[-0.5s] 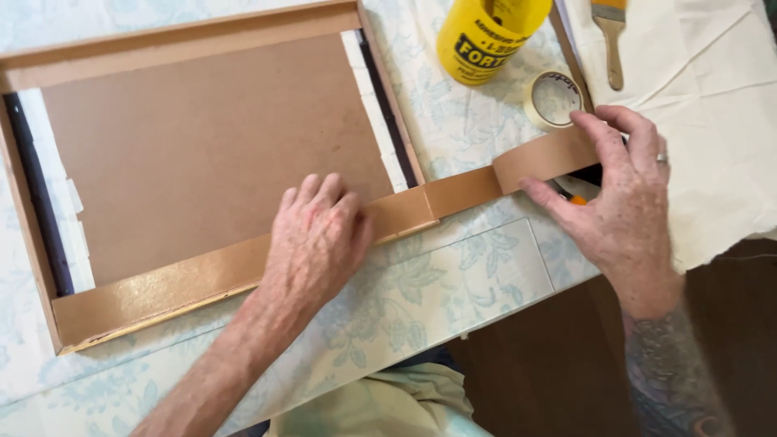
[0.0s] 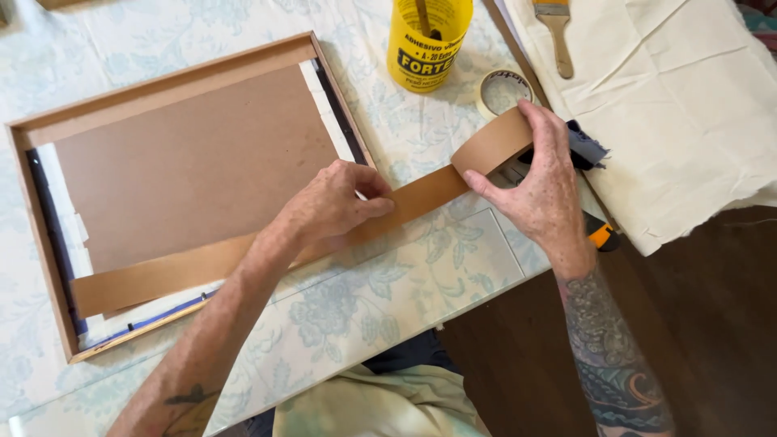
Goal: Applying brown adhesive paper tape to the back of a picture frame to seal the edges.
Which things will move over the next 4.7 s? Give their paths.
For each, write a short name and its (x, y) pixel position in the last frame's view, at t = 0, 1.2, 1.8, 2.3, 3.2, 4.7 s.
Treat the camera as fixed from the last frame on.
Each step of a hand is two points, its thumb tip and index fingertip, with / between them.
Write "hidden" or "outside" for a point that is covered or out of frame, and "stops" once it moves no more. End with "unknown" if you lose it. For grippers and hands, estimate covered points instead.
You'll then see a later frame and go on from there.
brown paper tape roll with unrolled strip: (492, 143) (449, 165) (438, 158) (437, 159) (441, 160) (438, 166)
left hand: (392, 204)/(388, 207) (474, 225)/(456, 176) (460, 180)/(453, 166) (455, 176)/(445, 157) (454, 182)/(442, 165) (408, 183)/(424, 159)
right hand: (468, 174)/(522, 102) (482, 216)/(482, 185) (475, 172)/(470, 164) (466, 185)/(464, 179) (478, 181)/(467, 175) (477, 193)/(479, 183)

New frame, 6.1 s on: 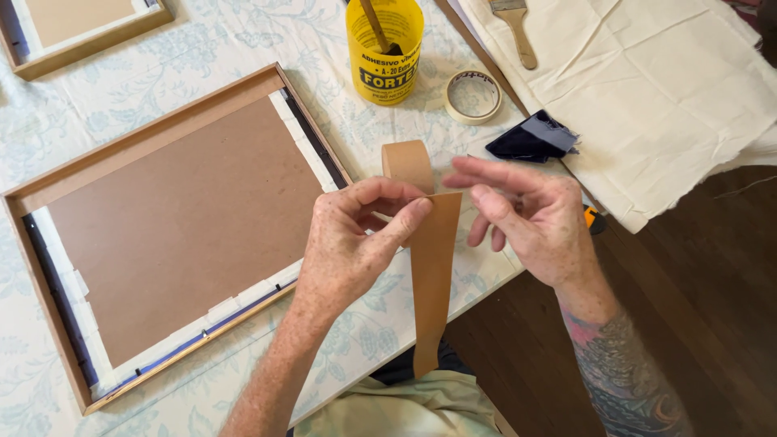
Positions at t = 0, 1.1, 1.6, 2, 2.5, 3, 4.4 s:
orange and black utility knife: (589, 217) (589, 217) (589, 217) (589, 217) (555, 209) (527, 236) (515, 201)
left hand: (427, 205)/(426, 205) (436, 224)/(433, 205) (442, 225)/(437, 226) (419, 247)/(422, 238) (395, 221)/(401, 204) (392, 214)/(398, 205) (418, 224)/(430, 207)
right hand: (478, 192)/(454, 162) (446, 218)/(450, 214) (462, 221)/(465, 226) (506, 214)/(501, 216) (560, 228)/(555, 188) (542, 242)/(526, 217) (525, 227)/(526, 182)

